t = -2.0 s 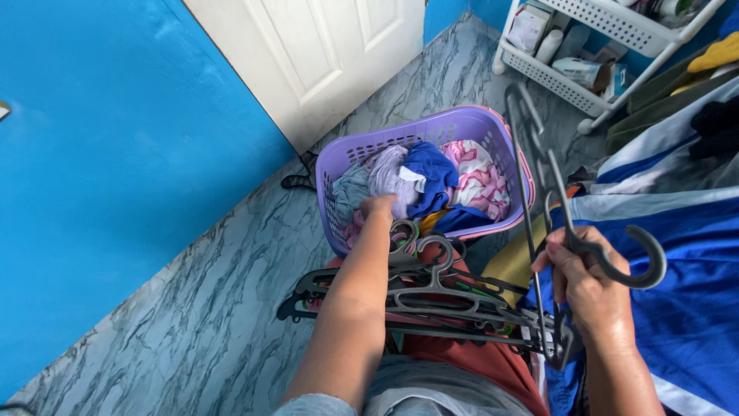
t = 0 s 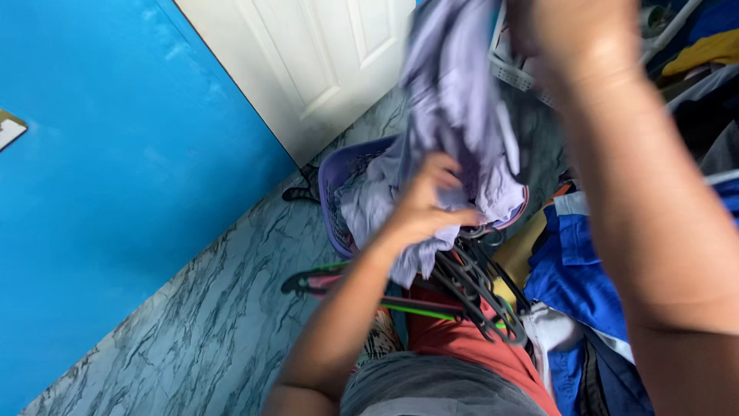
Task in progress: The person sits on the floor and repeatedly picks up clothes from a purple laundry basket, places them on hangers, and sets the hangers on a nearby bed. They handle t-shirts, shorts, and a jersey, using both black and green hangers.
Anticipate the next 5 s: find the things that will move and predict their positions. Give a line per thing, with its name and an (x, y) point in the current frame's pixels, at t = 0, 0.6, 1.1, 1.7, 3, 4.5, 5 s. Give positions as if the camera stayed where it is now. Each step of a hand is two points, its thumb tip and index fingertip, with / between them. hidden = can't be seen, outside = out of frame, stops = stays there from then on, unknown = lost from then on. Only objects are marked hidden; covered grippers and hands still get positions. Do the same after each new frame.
lavender t-shirt: (445, 150) (403, 158) (403, 188) (394, 172) (399, 176) (403, 200) (403, 134)
gray plastic hanger: hidden (466, 127) (572, 91) (451, 44) (423, 105) (448, 167) (388, 48)
left hand: (454, 197)/(440, 165) (356, 76)/(361, 79) (393, 147)/(378, 119) (382, 134)/(356, 111) (374, 119)/(402, 86) (334, 126)/(359, 117) (371, 54)/(362, 25)

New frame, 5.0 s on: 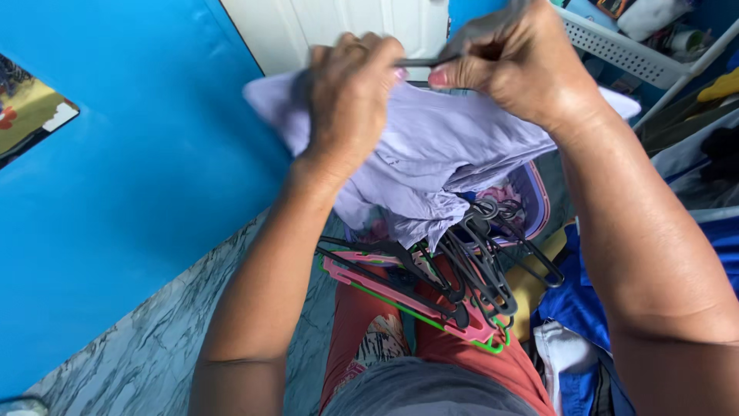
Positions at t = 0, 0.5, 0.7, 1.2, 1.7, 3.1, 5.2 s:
lavender t-shirt: (433, 150) (352, 122) (375, 150) (419, 197) (438, 212) (445, 109) (679, 343)
gray plastic hanger: (425, 67) (382, 29) (362, 12) (395, 133) (455, 166) hidden hidden
bunch of black, pink and green hangers: (439, 277) (439, 277) (439, 277) (439, 277) (439, 277) (439, 277) (460, 268)
left hand: (409, 72)/(404, 45) outside/(216, 5) (281, 35)/(275, 30) (350, 138)/(345, 132) (403, 174)/(409, 164) (423, 200)/(392, 176) (408, 238)/(404, 228)
right hand: (449, 87)/(469, 47) (521, 90)/(523, 73) (571, 83)/(581, 62) (605, 135)/(604, 129) (562, 155)/(564, 157) unknown

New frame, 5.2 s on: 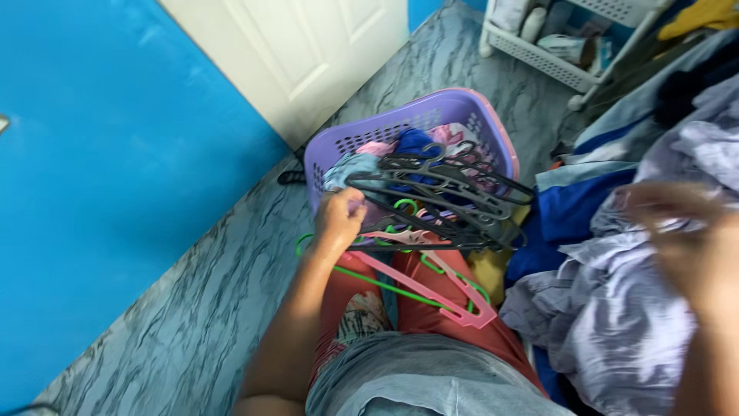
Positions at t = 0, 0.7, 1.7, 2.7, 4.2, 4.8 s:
blue and yellow jersey: (413, 148) (413, 148) (413, 148) (413, 148) (398, 125) (390, 186)
bunch of black, pink and green hangers: (421, 231) (393, 242) (383, 296) (371, 332) (367, 313) (367, 313)
gray plastic hanger: hidden hidden (399, 265) (379, 304) (386, 298) (386, 298)
left hand: (366, 209)/(361, 198) (384, 297)/(371, 237) (351, 283)/(368, 238) (370, 360)/(359, 294) (289, 134)/(278, 114) (354, 118)/(374, 99)
right hand: (570, 213)/(568, 200) (426, 215)/(446, 180) (441, 320)/(419, 272) (432, 316)/(426, 292) (496, 23)/(504, 11) (376, 145)/(381, 112)

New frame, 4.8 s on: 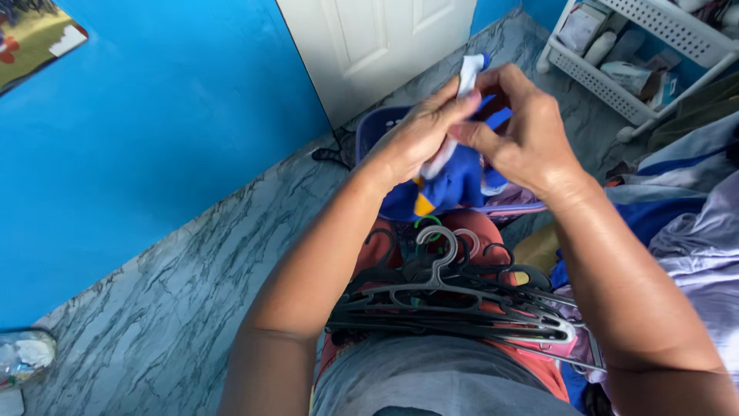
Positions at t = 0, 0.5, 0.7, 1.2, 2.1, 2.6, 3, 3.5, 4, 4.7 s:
blue and yellow jersey: (450, 179) (444, 167) (438, 154) (431, 173) (375, 142) (396, 136) (390, 135) (418, 158) (417, 176) (439, 164)
gray plastic hanger: (439, 295) (439, 295) (439, 295) (439, 295) (547, 167) (516, 173) stops
thin black hanger: hidden hidden hidden hidden (485, 226) (455, 197) (467, 208) (516, 167) (519, 91) (461, 102)
left hand: (457, 96)/(478, 82) (412, 117)/(409, 87) (419, 90)/(433, 73) (372, 118)/(380, 112) (307, 94)/(305, 44) (332, 88)/(336, 40) (337, 76)/(343, 35) (391, 129)/(415, 111) (440, 130)/(461, 114) (386, 96)/(401, 76)
right hand: (475, 128)/(489, 95) (512, 151)/(509, 151) (492, 162)/(476, 139) (481, 263)/(479, 243) (609, 171)/(601, 168) (480, 207)/(484, 205) (486, 218)/(492, 218) (545, 168)/(552, 152) (512, 130)/(538, 134) (516, 132)/(522, 128)

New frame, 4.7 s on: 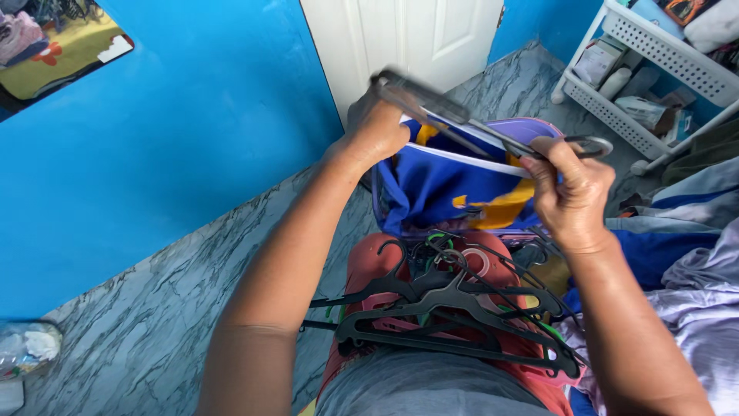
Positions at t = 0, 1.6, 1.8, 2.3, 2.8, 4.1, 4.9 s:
blue and yellow jersey: (450, 185) (585, 115) (689, 126) outside (710, 289) stops
thin black hanger: (473, 127) outside outside hidden hidden hidden hidden
thin dark gray hanger: (531, 277) (531, 277) (531, 277) (541, 254) (546, 242) (497, 233) (667, 112)
left hand: (401, 119)/(416, 101) (464, 191)/(459, 165) (454, 145)/(449, 127) outside (491, 240)/(495, 222) (454, 219)/(464, 234) (470, 224)/(474, 206)
right hand: (525, 157)/(532, 153) outside outside outside unknown

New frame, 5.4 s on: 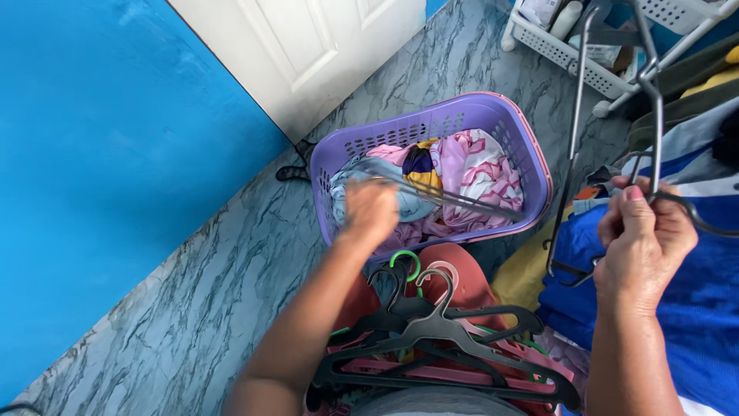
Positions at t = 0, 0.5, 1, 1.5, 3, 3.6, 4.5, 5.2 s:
gray plastic hanger: (445, 196) (414, 211) (414, 211) (414, 211) hidden hidden hidden hidden
thin dark gray hanger: (612, 150) (633, 143) (590, 166) (536, 162) (432, 191) (486, 175) (551, 137) (619, 203)
yellow and purple jersey: (420, 165) (413, 156) (445, 146) (452, 131) (335, 261) (369, 224) (358, 157) (389, 180)
pink and white patterned garment: (479, 179) (479, 179) (481, 177) (537, 242) (495, 266) stops
left hand: (387, 206)/(393, 195) (439, 177)/(425, 161) (433, 134)/(443, 136) outside/(472, 21) (309, 190)/(301, 196) (412, 192)/(408, 191) (263, 38)/outside (413, 124)/(457, 1)
right hand: (632, 182)/(622, 187) (651, 205)/(640, 208) (606, 203)/(603, 205) (488, 143)/(499, 138) (431, 213)/(435, 195) (495, 169)/(493, 177) (529, 94)/(552, 87) outside

